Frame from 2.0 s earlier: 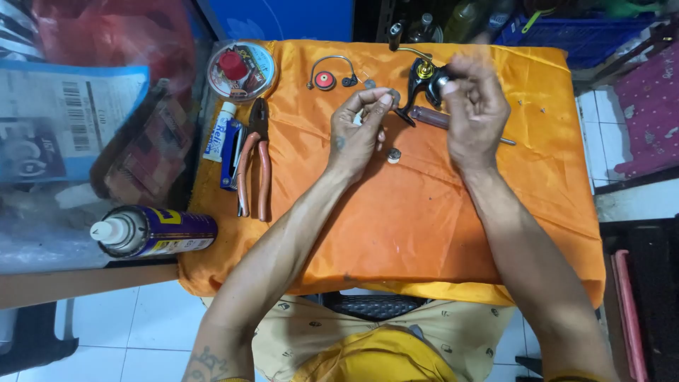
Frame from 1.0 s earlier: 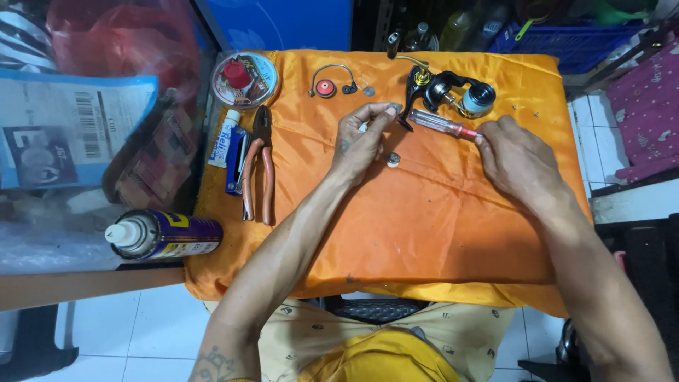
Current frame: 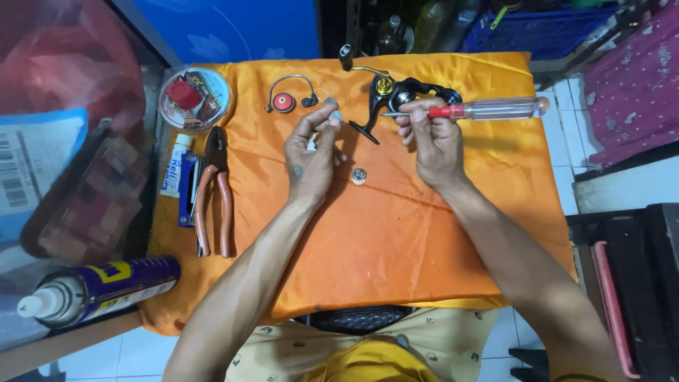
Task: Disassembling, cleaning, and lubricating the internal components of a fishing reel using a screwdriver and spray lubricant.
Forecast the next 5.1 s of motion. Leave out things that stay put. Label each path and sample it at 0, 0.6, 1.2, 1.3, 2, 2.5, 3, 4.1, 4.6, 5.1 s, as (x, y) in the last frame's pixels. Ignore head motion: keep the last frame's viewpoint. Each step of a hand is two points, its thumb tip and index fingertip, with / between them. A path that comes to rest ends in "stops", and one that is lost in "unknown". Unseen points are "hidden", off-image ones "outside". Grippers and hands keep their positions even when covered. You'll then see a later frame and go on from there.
screwdriver with clear handle and red collar: (465, 110) (468, 109) (440, 127) (435, 129) (421, 170) (415, 171) (414, 172) (408, 172) stops
small grey metal washer: (331, 105) (358, 138) stops
crumpled off-white tissue: (312, 143) (335, 158) (331, 155) (329, 154) (327, 150) stops
left hand: (336, 122)/(334, 104) (358, 144)/(360, 127) (354, 140)/(354, 122) (359, 140)/(357, 121) (365, 145)/(360, 128) (366, 148)/(362, 131) (361, 150)/(361, 137) (360, 145)/(358, 134) stops
right hand: (417, 109)/(403, 108) (429, 103)/(413, 104) (386, 129)/(385, 121) (377, 132)/(379, 124) (372, 145)/(378, 140) (367, 148)/(373, 142) (369, 147)/(374, 142) (363, 148)/(370, 144) stops

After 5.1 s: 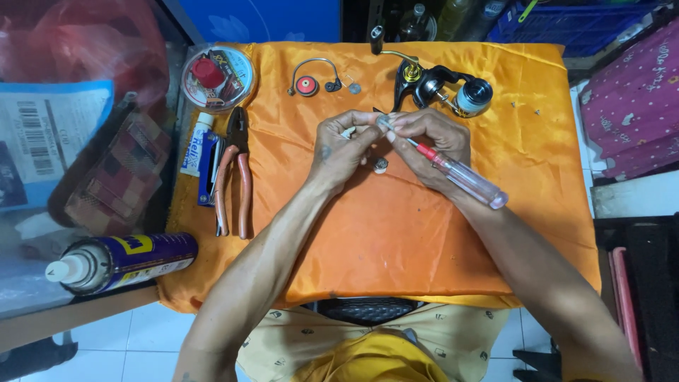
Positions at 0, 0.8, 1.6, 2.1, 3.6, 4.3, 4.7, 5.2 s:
left hand: (383, 130)/(382, 120) (386, 128)/(383, 119) (387, 132)/(385, 122) (385, 128)/(385, 118) (385, 120)/(391, 108) (387, 126)/(389, 114) stops

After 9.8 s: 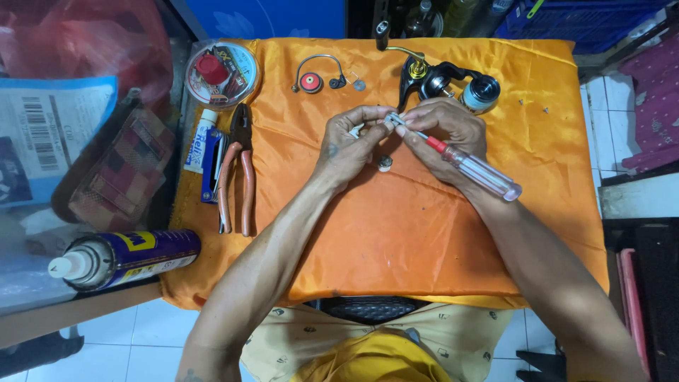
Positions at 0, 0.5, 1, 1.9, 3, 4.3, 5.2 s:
left hand: (393, 124)/(394, 112) (391, 125)/(393, 113) (386, 113)/(392, 106) (390, 127)/(392, 114) (389, 128)/(394, 111) (392, 126)/(393, 111) (391, 122)/(393, 111)

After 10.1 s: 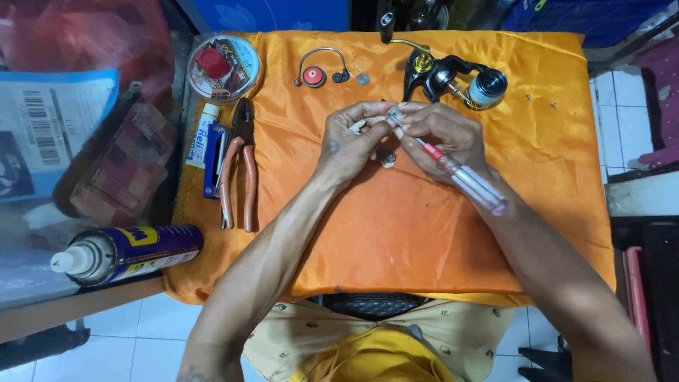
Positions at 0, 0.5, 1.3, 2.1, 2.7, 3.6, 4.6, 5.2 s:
screwdriver with clear handle and red collar: (443, 160) (495, 147) (470, 137) (493, 139) stops
small grey metal washer: (394, 115) (392, 107) (388, 102) (392, 103) (388, 101) (406, 117) hidden (403, 110)
crumpled off-white tissue: (358, 126) (357, 122) (353, 120) (357, 122) (412, 103) (424, 108) (421, 119) (425, 99)
left hand: (393, 121)/(392, 106) (391, 117)/(392, 101) (384, 106)/(386, 94) (387, 105)/(390, 95) (384, 101)/(385, 94) (406, 122)/(396, 93) (405, 119)/(400, 98) (396, 113)/(386, 103)
right hand: (397, 134)/(404, 133) (446, 103)/(450, 111) (464, 153)/(462, 138) (420, 150)/(433, 132) (416, 110)/(414, 88) (417, 108)/(415, 87) (412, 119)/(414, 109) (437, 97)/(427, 85)

